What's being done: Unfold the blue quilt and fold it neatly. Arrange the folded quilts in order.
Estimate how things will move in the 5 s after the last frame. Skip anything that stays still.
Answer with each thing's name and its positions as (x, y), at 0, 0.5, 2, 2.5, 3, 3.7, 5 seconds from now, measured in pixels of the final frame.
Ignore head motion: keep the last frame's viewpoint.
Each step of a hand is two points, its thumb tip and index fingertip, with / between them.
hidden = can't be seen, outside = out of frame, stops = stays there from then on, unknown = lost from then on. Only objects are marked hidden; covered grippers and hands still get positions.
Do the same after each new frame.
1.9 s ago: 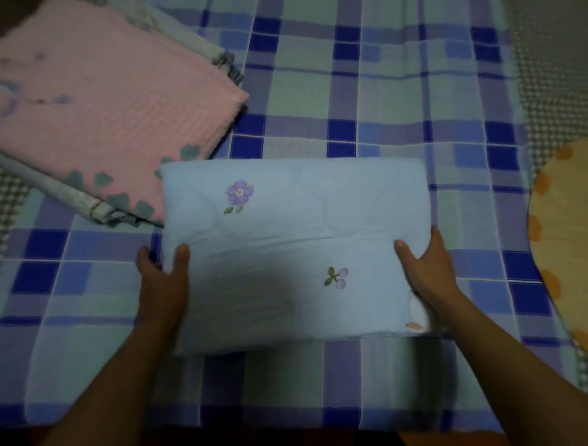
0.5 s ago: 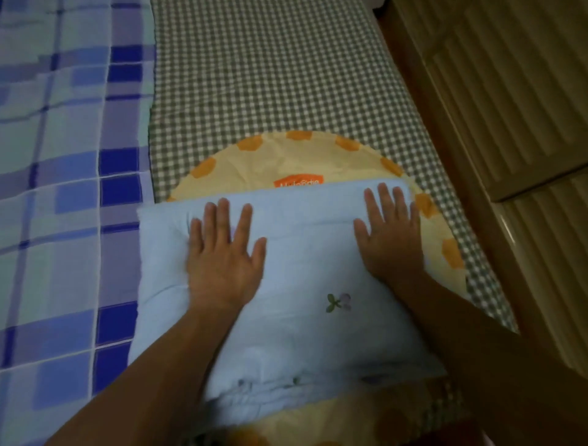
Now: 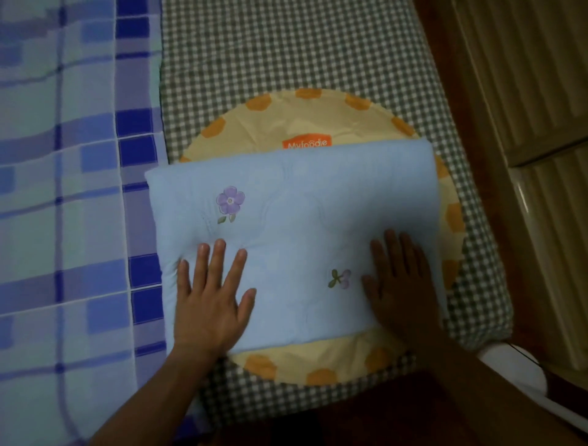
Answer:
pink blanket with blue flowers: outside outside outside (35, 261) (34, 267) (49, 265) (5, 290)
left hand: (248, 291)/(235, 252) (97, 380)/(101, 353) outside outside outside outside outside
right hand: (371, 273)/(384, 240) (286, 269)/(295, 233) outside (38, 235)/(76, 230) (63, 194)/(98, 183) (36, 159)/(53, 164) outside/(71, 222)

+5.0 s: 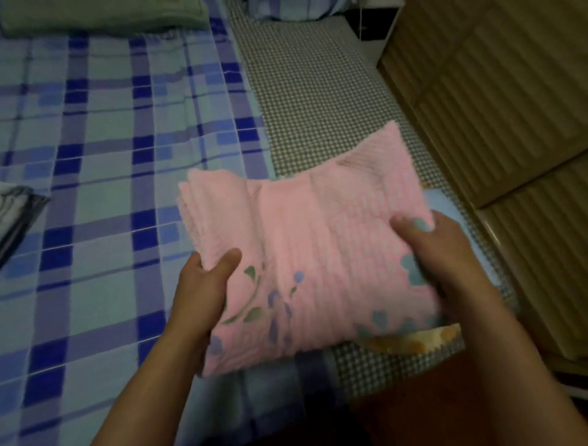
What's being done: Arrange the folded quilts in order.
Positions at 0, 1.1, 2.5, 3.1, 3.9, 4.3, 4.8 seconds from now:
pink blanket with blue flowers: (317, 262) (191, 340) stops
pale quilt with small yellow flowers: (17, 216) hidden outside outside (125, 324) (104, 317) (135, 325)
left hand: (237, 250)/(234, 246) (342, 266)/(320, 247) outside outside (47, 398)/(48, 395) outside/(19, 344) (81, 441)/(50, 437)
right hand: (391, 216)/(399, 216) (415, 226)/(420, 209) (68, 309)/(75, 309) (140, 209)/(141, 217) (223, 302)/(239, 302) (200, 250)/(210, 246) (238, 309)/(265, 303)

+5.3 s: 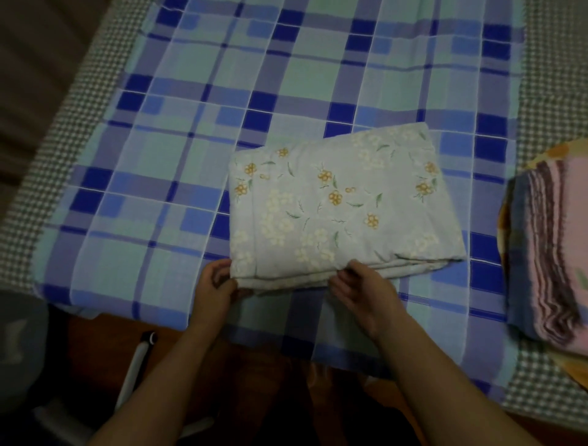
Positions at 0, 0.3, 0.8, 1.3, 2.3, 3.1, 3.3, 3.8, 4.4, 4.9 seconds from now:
pale quilt with small yellow flowers: (340, 207) (341, 205) (343, 205) (337, 204) (339, 199) (342, 204) (343, 206) (333, 215) (367, 210) outside
left hand: (237, 281)/(233, 265) (232, 266)/(233, 264) (227, 278)/(228, 280) (243, 274)/(240, 263) (244, 213)/(229, 210) (290, 316)/(263, 278) (261, 331)/(250, 314) (285, 277)/(272, 246) (305, 193)/(285, 193) outside
right hand: (342, 258)/(341, 268) (301, 280)/(299, 276) (267, 265)/(263, 252) (390, 241)/(380, 242) (433, 228)/(425, 228) (430, 241)/(435, 222) (451, 254)/(463, 252) (395, 197)/(411, 174) (469, 195)/(476, 190) outside

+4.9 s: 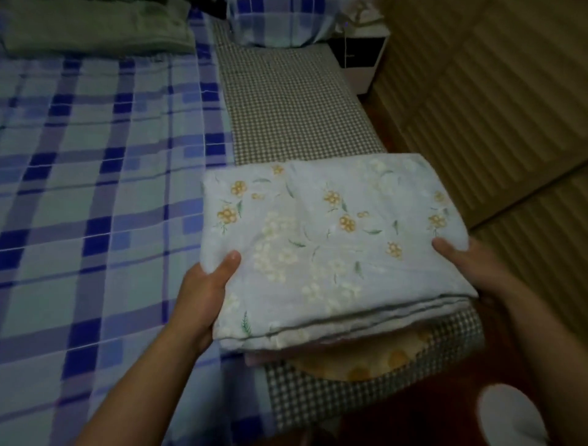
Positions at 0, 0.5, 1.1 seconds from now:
pale quilt with small yellow flowers: (335, 248) (331, 268) (331, 268)
left hand: (239, 255)/(237, 252) (328, 240)/(312, 216) (276, 317)/(250, 294)
right hand: (426, 235)/(429, 239) (365, 225)/(372, 203) (395, 265)/(400, 246)

